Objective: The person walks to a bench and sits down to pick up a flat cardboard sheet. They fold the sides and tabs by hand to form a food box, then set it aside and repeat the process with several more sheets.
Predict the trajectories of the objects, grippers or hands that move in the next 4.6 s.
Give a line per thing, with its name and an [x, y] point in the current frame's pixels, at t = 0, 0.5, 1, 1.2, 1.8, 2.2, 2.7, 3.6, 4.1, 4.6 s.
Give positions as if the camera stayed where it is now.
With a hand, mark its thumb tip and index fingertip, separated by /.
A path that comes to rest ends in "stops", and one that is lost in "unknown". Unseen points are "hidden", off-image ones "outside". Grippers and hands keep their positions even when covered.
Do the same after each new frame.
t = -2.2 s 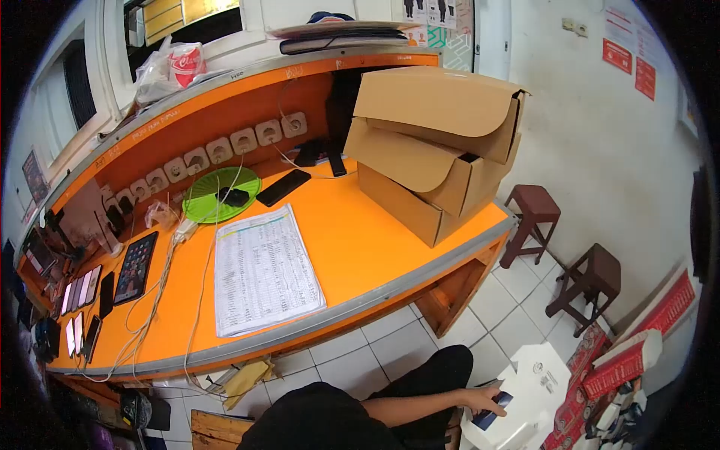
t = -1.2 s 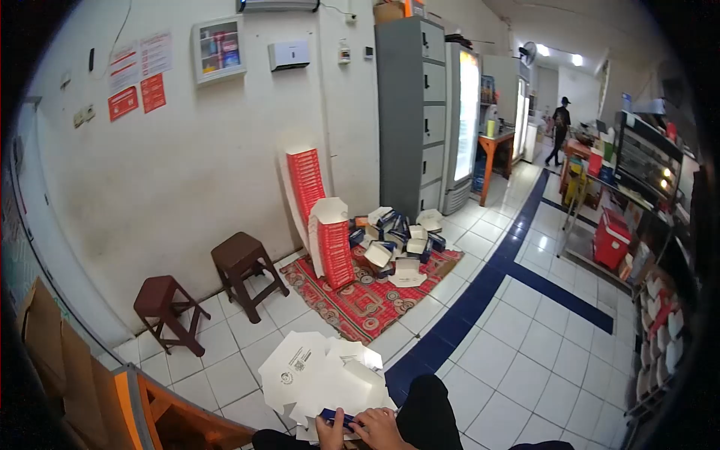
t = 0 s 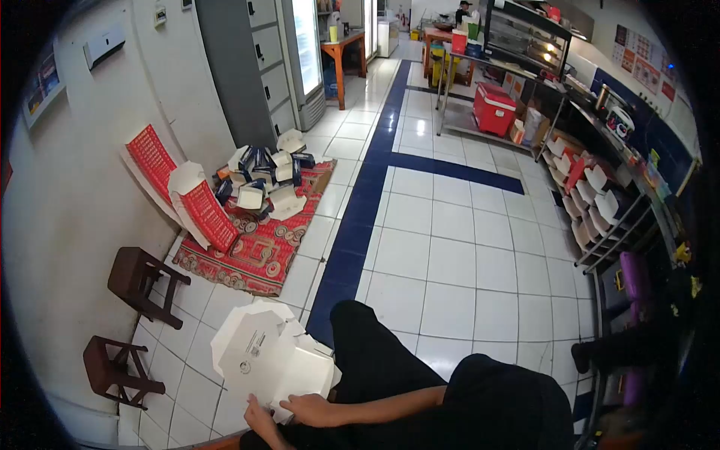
white and blue cardboard food box: [276, 366] [304, 360] [300, 358] [298, 359] [293, 361] [297, 366] [292, 372] [252, 297] [274, 176] [274, 176]
white and blue cardboard food box sheet: hidden [229, 354] [229, 354] [229, 354] [229, 354] [229, 354] [229, 354] [229, 354] [273, 366] [261, 369]
left hand: [251, 394]/[265, 402] [280, 397]/[281, 396] [289, 401]/[286, 404] [282, 398]/[283, 399] [302, 375]/[291, 376] [305, 368]/[310, 369] [292, 417]/[282, 412] [269, 434]/[246, 432] [280, 417]/[270, 417] [283, 418]/[276, 417]
right hand: [296, 415]/[285, 404] [300, 404]/[296, 397] [294, 403]/[287, 396] [294, 411]/[278, 394] [302, 340]/[308, 336] [302, 361]/[307, 359] [319, 389]/[307, 373] [282, 316]/[272, 295] [321, 363]/[319, 336] [305, 340]/[309, 334]

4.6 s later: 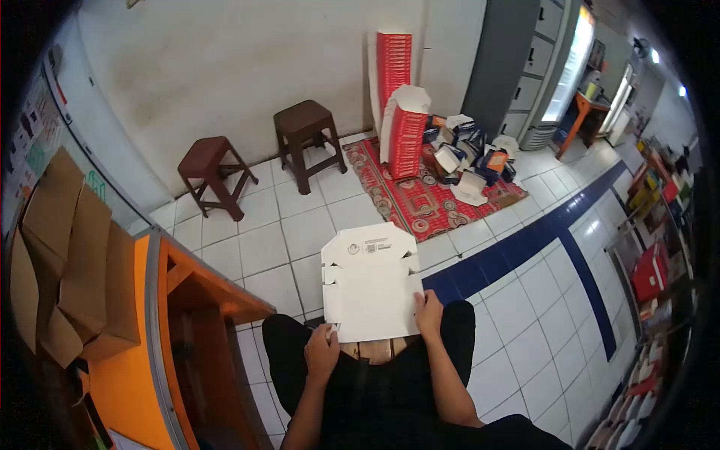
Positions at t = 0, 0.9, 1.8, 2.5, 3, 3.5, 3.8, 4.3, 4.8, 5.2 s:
left hand: [335, 332]/[329, 325] [345, 327]/[336, 313] [341, 318]/[333, 305] [347, 331]/[344, 301] [361, 329]/[352, 306] [390, 298]/[378, 297] [387, 291]/[387, 296] [393, 304]/[394, 293] [391, 315]/[392, 301] [341, 292]/[339, 294]
right hand: [416, 298]/[422, 296] [411, 311]/[429, 293] [412, 310]/[423, 291] [404, 316]/[405, 301] [390, 326]/[395, 301] [398, 325]/[396, 303] [415, 316]/[426, 299] [403, 323]/[405, 307] [405, 314]/[408, 311] [417, 311]/[416, 314]

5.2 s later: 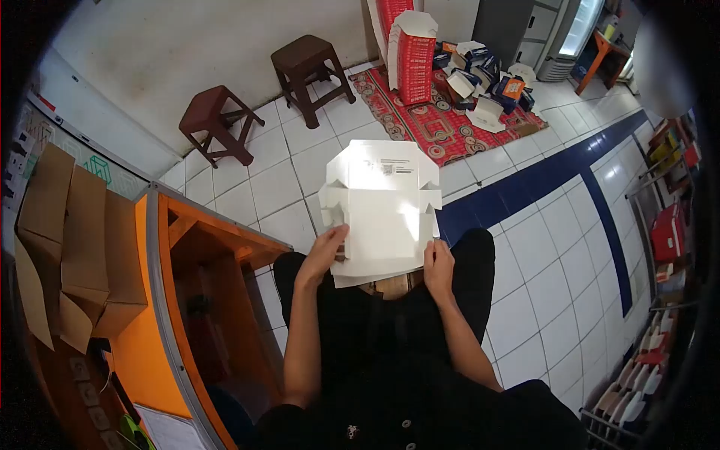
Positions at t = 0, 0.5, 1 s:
white and blue cardboard food box sheet: [385, 211] [379, 213] [364, 203]
left hand: [346, 226]/[345, 229] [359, 231]/[356, 231] [372, 222]/[366, 229]
right hand: [432, 243]/[431, 247] [429, 245]/[429, 238] [384, 274]/[389, 268]

